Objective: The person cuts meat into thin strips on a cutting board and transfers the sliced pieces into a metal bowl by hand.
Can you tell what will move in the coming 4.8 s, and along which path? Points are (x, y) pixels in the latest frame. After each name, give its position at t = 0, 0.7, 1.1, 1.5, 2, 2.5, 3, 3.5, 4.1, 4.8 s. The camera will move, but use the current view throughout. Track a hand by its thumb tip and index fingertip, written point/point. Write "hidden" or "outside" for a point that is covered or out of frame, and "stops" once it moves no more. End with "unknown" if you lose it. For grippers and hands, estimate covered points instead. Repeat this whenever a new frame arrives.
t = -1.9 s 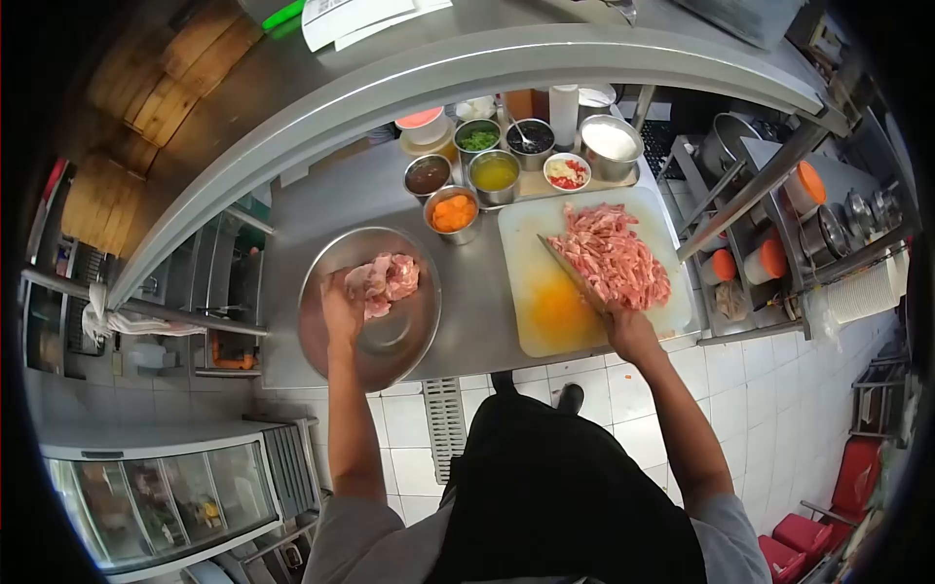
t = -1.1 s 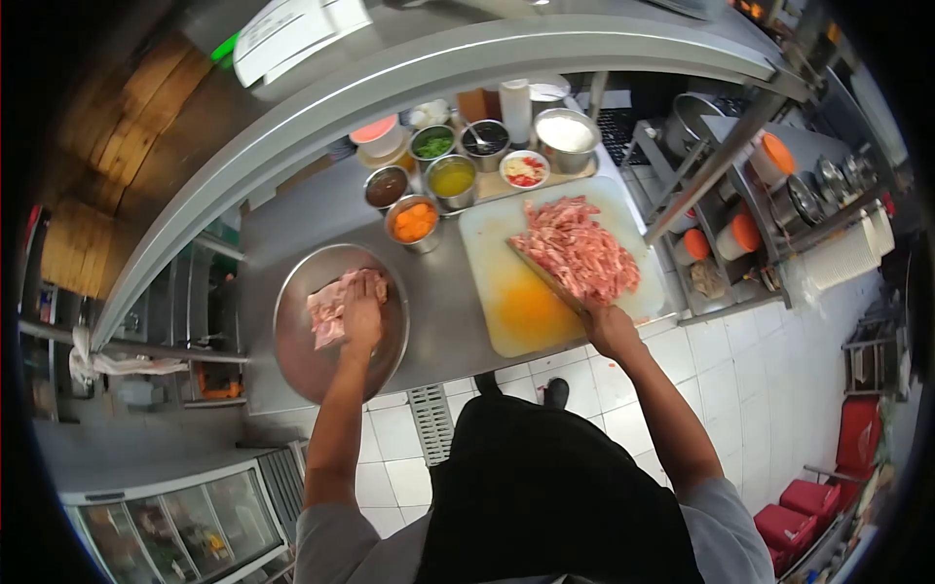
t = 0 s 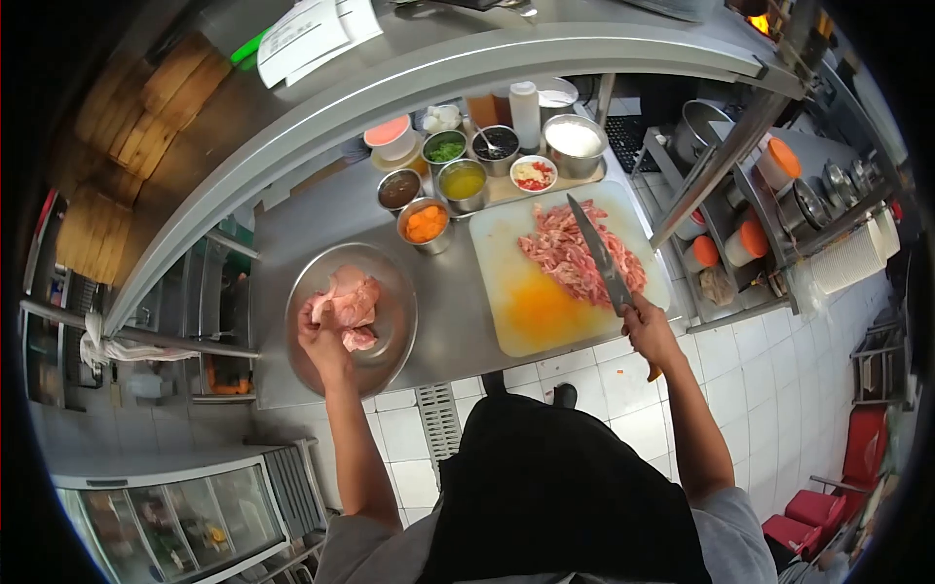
large kitchen knife: (605, 266) (582, 313) (573, 304) (554, 311) (560, 335) (565, 337) (534, 282) (564, 335) (570, 297) (556, 331)
boneless piece of raw meat: (348, 298) (539, 304) (532, 309) (532, 313) (534, 310) (534, 311) (534, 309) (535, 310) (531, 315) (530, 317)
left hand: (326, 302)/(320, 294) (524, 317)/(524, 295) (531, 309)/(515, 290) (529, 318)/(529, 287) (528, 314)/(524, 289) (528, 314)/(525, 289) (525, 311)/(517, 290) (523, 309)/(517, 288) (524, 312)/(517, 291) (521, 311)/(516, 296)
right hand: (625, 308)/(625, 314) (603, 352)/(606, 360) (594, 349)/(601, 348) (580, 360)/(586, 346) (590, 378)/(594, 366) (592, 380)/(596, 368) (568, 327)/(569, 313) (592, 379)/(593, 367) (598, 334)/(600, 322) (589, 379)/(589, 364)

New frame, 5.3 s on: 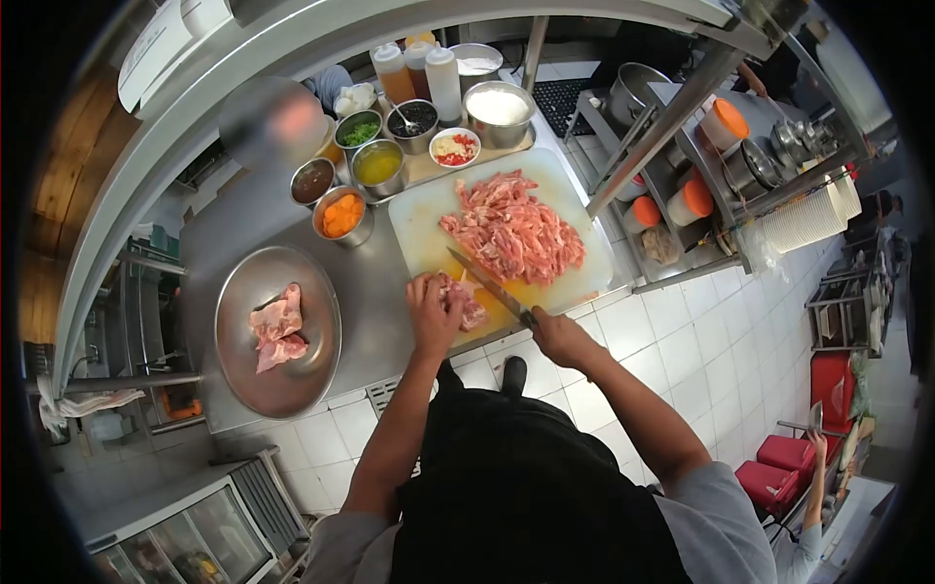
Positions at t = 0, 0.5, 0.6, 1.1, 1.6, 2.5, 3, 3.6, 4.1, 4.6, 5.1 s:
large kitchen knife: (497, 291) (454, 278) (470, 294) (472, 298) (499, 270) (520, 318) (521, 308) (500, 304) (513, 303) (498, 306) (496, 306)
boneless piece of raw meat: (462, 304) (459, 304) (460, 304) (461, 303) (458, 304) (456, 305) (442, 314) (471, 287) (470, 287) (461, 292) (464, 297)
left hand: (450, 299)/(443, 284) (450, 296)/(444, 278) (450, 296)/(444, 278) (448, 296)/(443, 279) (446, 299)/(438, 287) (445, 309)/(446, 272) (430, 330)/(414, 311) (467, 316)/(457, 285) (460, 312)/(460, 289) (452, 309)/(452, 302) (452, 307)/(462, 296)
right hand: (533, 331)/(537, 318) (492, 320)/(494, 308) (509, 337)/(511, 327) (510, 342)/(510, 326) (535, 305)/(536, 297) (547, 347)/(551, 351) (548, 337)/(552, 341) (517, 340)/(523, 326) (535, 338)/(534, 342) (517, 342)/(523, 340) (517, 343)/(522, 340)

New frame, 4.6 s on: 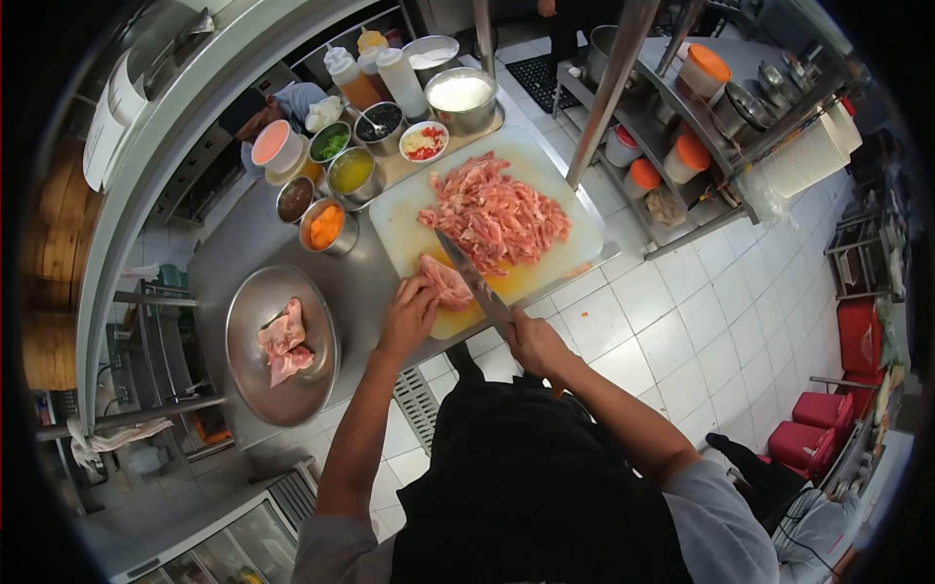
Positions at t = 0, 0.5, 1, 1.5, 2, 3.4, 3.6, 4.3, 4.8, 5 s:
large kitchen knife: (484, 292) (482, 292) (482, 288) (507, 281) (506, 286) (451, 252) (453, 275) (457, 301) (449, 302) (446, 297)
boneless piece of raw meat: (444, 283) (448, 288) (442, 283) (457, 270) (429, 265) (443, 291) (442, 292) (440, 289) stops
left hand: (437, 301)/(436, 295) (438, 299)/(445, 287) (438, 304)/(442, 284) (458, 285)/(449, 267) (429, 249)/(418, 262) (457, 299)/(431, 259) (456, 299)/(430, 258) (458, 296)/(425, 258) stops
right hand: (508, 326)/(515, 323) (507, 327)/(514, 323) (507, 319)/(511, 327) (533, 312)/(535, 320) (532, 312)/(531, 321) (467, 277)/(477, 281) (475, 303)/(483, 302) (472, 321)/(481, 323) (465, 319)/(476, 317) (462, 320)/(472, 318)

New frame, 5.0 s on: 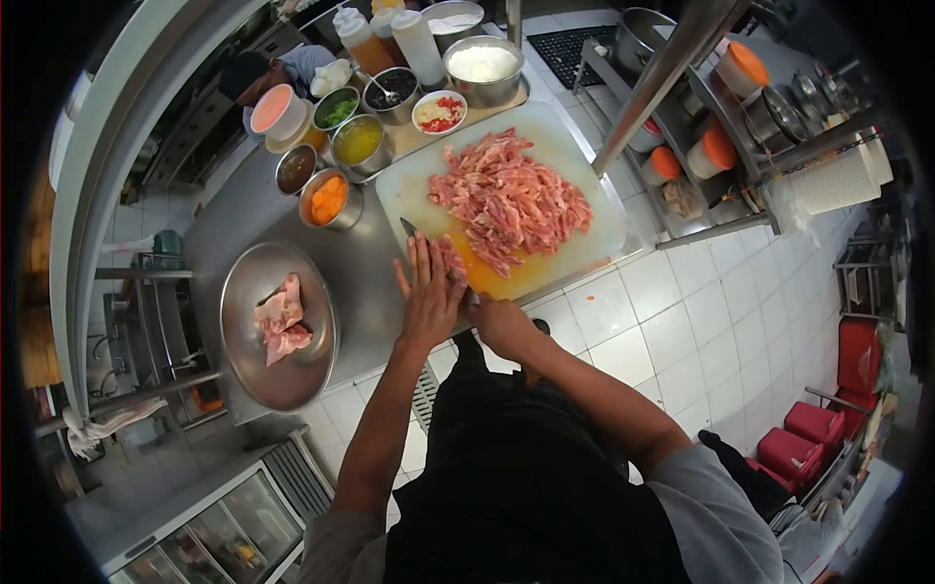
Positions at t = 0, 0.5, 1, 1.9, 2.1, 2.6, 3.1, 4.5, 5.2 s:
large kitchen knife: (454, 283) (491, 330) (479, 246) (497, 310) (486, 300) (488, 325) (484, 323) (512, 297) (521, 279)
boneless piece of raw meat: (447, 270) (449, 272) (456, 277) (457, 279) (455, 275) (456, 276) (456, 275) (454, 282) (470, 277)
left hand: (467, 281)/(431, 240) (462, 279)/(429, 242) (470, 286)/(446, 241) (474, 291)/(450, 242) (476, 290)/(450, 240) (472, 284)/(450, 241) (474, 287)/(448, 241) (462, 310)/(454, 261) (488, 300)/(475, 265)
right hand: (471, 309)/(481, 306) (526, 363)/(538, 359) (503, 275)/(508, 282) (516, 339)/(529, 340) (503, 327)/(515, 328) (504, 350)/(516, 349) (499, 344)/(512, 345) (544, 348)/(553, 348) (559, 325)/(567, 320)

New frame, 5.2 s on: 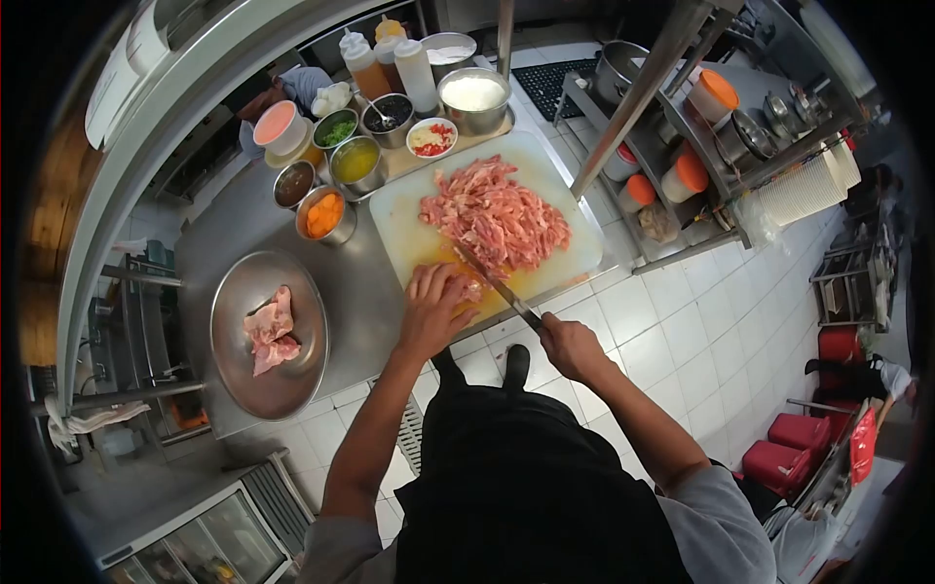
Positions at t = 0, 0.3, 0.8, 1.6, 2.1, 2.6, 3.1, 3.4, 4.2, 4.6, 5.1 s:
large kitchen knife: (505, 292) (507, 291) (463, 286) (454, 279) (444, 273) (459, 286) (467, 282) (456, 266) (437, 264) (437, 268) (476, 305)
boneless piece of raw meat: (459, 289) (453, 292) (444, 289) stops
left hand: (475, 311)/(464, 278) (464, 302)/(462, 287) (445, 291)/(443, 278) (446, 291)/(443, 278) (437, 288)/(432, 269) (440, 288)/(433, 269) (437, 286)/(429, 268) (433, 288)/(428, 273) stops
right hand: (542, 334)/(549, 330) (540, 333)/(546, 330) (503, 333)/(506, 319) (493, 327)/(495, 315) (483, 318)/(487, 303) (497, 335)/(497, 317) (510, 318)/(514, 303) (496, 310)/(499, 295) (477, 299)/(476, 282) (481, 310)/(485, 295) (522, 355)/(523, 339)

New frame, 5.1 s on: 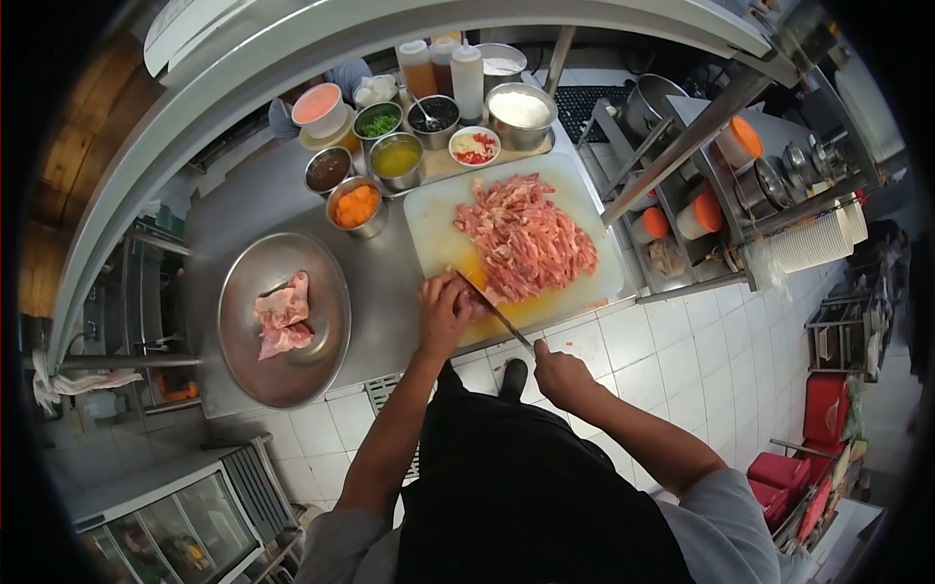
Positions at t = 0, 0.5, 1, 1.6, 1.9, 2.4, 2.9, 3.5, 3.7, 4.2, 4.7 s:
large kitchen knife: (501, 317) (510, 326) (484, 281) (492, 311) (455, 275) (493, 277) (480, 303) (482, 305) (469, 289) (462, 288) (480, 307)
right hand: (540, 370)/(542, 355) (549, 375)/(550, 361) (521, 325)/(525, 311) (534, 360)/(536, 350) (496, 316)/(494, 305) (527, 315)/(531, 301) (523, 349)/(524, 336) (525, 348)/(524, 335) (509, 324)/(508, 311) (502, 330)/(504, 315) (521, 356)/(523, 342)

